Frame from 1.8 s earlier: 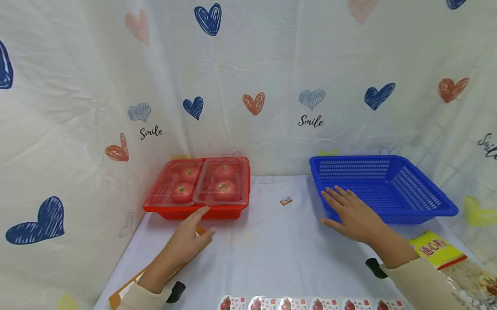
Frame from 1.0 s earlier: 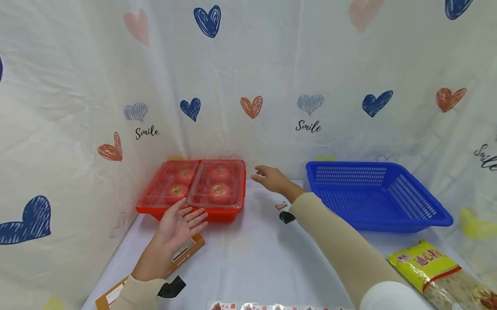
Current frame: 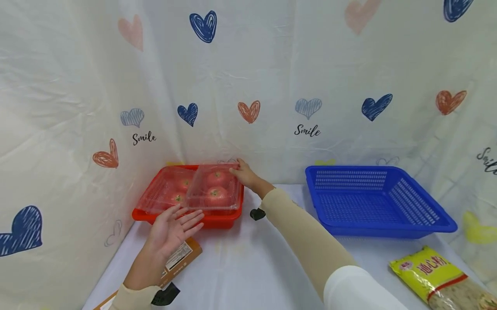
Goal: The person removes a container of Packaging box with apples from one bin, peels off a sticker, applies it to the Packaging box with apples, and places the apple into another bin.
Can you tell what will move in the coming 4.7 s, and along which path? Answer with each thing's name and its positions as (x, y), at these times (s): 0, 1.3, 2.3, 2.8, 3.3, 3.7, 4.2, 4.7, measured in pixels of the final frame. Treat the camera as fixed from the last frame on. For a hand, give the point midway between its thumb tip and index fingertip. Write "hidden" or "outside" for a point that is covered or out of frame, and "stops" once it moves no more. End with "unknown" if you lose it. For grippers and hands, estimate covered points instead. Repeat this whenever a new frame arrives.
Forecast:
clear plastic box with two apples: (215, 187) (229, 188) (249, 208) (255, 218) (261, 225) (268, 231) (278, 241) (282, 249)
left hand: (189, 204) (203, 203) (219, 213) (222, 217) (225, 214) (234, 214) (245, 218) (252, 225)
right hand: (239, 164) (258, 159) (286, 181) (296, 199) (308, 209) (319, 223) (334, 243) (336, 261)

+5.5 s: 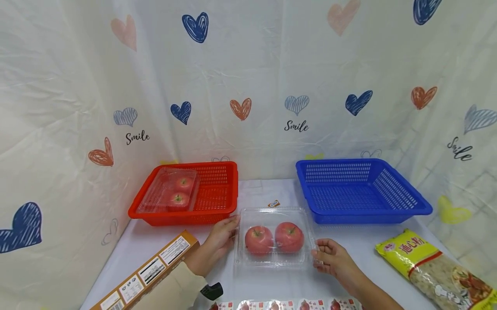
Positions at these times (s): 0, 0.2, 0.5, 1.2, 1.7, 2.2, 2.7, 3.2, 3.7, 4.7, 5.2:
single fruit sticker: (221, 306) (221, 306) (221, 306) (221, 306) (221, 306) (221, 306) (220, 307) (225, 282) (237, 278) (246, 275) (247, 275)
left hand: (247, 217) (247, 217) (247, 217) (244, 224) (232, 272) (224, 309) outside (230, 284) (247, 281) (248, 275) (250, 274)
right hand: (321, 247) (320, 246) (321, 244) (323, 246) (314, 275) (295, 295) (277, 298) (266, 291) (252, 285) (253, 279) (252, 280)

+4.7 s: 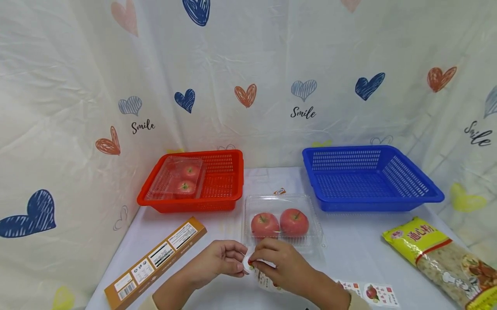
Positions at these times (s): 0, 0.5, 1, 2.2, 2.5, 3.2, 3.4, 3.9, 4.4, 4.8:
single fruit sticker: (250, 262) (251, 262) (252, 261) (258, 259) (261, 261) (279, 245) (283, 246) (291, 245) (285, 229) (279, 217)
left hand: (253, 262) (255, 261) (257, 258) (240, 273) (235, 274) (223, 277) (218, 268) (240, 233) (250, 226) (250, 226)
right hand: (258, 265) (256, 267) (260, 267) (265, 264) (269, 263) (286, 253) (292, 251) (296, 236) (290, 219) (283, 206)

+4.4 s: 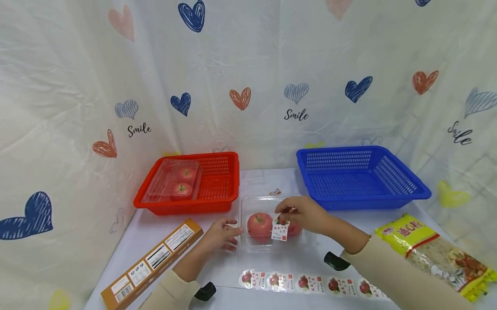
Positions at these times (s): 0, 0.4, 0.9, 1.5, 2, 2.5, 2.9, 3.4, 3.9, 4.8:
single fruit sticker: (280, 227) (274, 216) stops
right hand: (285, 217) (278, 205) (280, 204) (279, 208) (278, 210) (281, 214) (280, 213) (280, 215) (280, 223) (293, 227)

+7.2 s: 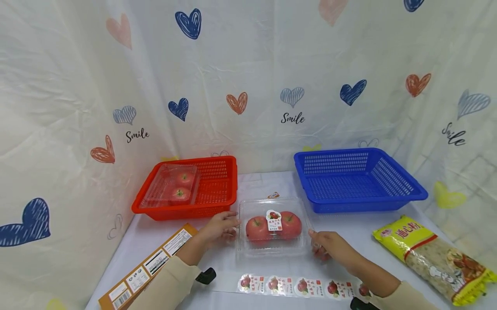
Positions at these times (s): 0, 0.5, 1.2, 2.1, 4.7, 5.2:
clear plastic box with two apples: (274, 226) (273, 230) (270, 244) (274, 234) hidden hidden
single fruit sticker: (274, 220) (274, 223) (272, 231) (274, 221) hidden hidden
left hand: (246, 218) (240, 218) (245, 243) (258, 252) (320, 200) (320, 200)
right hand: (317, 241) (320, 230) (312, 215) (300, 218) unknown

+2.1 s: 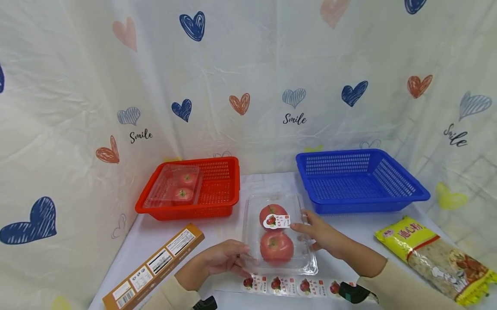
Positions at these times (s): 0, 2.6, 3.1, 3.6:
left hand: (261, 251) (322, 200) stops

